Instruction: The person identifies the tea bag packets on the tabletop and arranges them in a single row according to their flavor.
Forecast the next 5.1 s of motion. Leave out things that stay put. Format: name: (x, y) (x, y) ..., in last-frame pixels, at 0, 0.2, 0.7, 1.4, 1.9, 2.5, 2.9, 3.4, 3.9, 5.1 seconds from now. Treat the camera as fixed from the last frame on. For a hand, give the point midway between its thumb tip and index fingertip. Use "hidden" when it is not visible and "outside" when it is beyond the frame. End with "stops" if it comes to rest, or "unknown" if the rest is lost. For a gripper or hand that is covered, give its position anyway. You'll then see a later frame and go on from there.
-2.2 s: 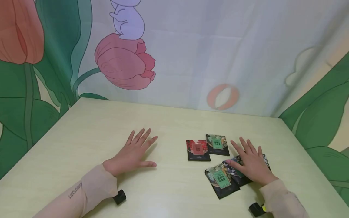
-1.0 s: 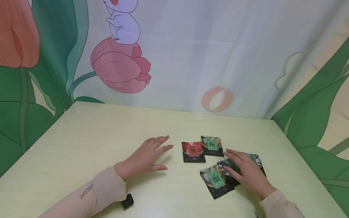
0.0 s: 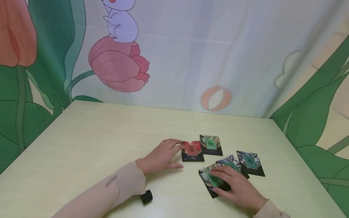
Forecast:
red and black tea packet: (192, 151) (192, 151) (193, 151) (193, 151) (191, 153) (188, 154) (185, 155) (181, 156) (177, 158) (164, 162)
left hand: (184, 153) (187, 152) (192, 152) (191, 153) (189, 154) (186, 156) (184, 157) (180, 158) (176, 160) (162, 164)

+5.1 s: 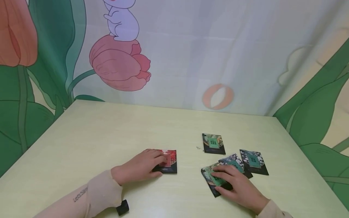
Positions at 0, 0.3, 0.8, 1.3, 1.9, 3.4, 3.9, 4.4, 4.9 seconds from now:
red and black tea packet: (166, 161) (163, 163) (159, 165) stops
green and black tea packet: (217, 179) (217, 179) (217, 179) (216, 178) (214, 177) (201, 171) (195, 169) (190, 167) (188, 166)
right hand: (209, 175) (209, 175) (209, 175) (209, 175) (206, 174) (195, 168) (189, 166) (185, 165) (182, 164)

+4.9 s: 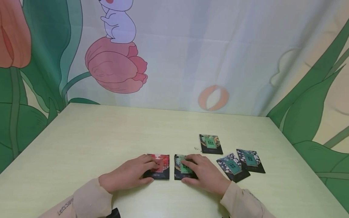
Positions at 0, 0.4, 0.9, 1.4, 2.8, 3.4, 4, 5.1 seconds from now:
green and black tea packet: (210, 144) (210, 144) (210, 144) (210, 144) (211, 144) (210, 144) (208, 146) (205, 152)
right hand: (181, 165) (179, 165) (176, 165) (181, 158) (203, 142) (203, 143) (201, 145) (198, 151)

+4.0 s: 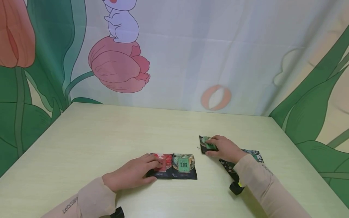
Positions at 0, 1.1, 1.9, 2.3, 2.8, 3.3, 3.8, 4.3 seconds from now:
green and black tea packet: (210, 145) (208, 151) (207, 157) (208, 159) (207, 163) (207, 165) stops
right hand: (204, 145) (201, 151) (201, 156) (201, 159) (201, 162) (201, 164) (200, 166) (203, 162)

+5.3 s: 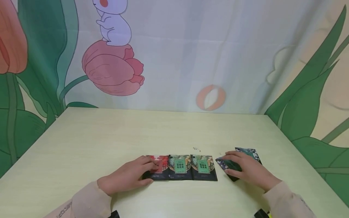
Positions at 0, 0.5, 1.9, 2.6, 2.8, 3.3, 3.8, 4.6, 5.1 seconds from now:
right hand: (219, 160) (220, 163) (217, 161) (216, 163) (215, 163) (214, 163) (214, 163) (219, 158) (228, 154)

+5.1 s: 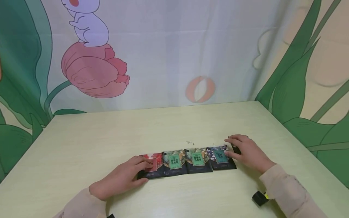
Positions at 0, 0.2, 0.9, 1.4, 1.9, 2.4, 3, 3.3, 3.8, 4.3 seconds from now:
blue floral tea packet: (243, 147) (243, 146) (243, 147) (243, 146) (243, 147) (243, 148) (243, 151) (243, 153) (242, 154) (243, 156)
right hand: (222, 144) (226, 142) (231, 141) stops

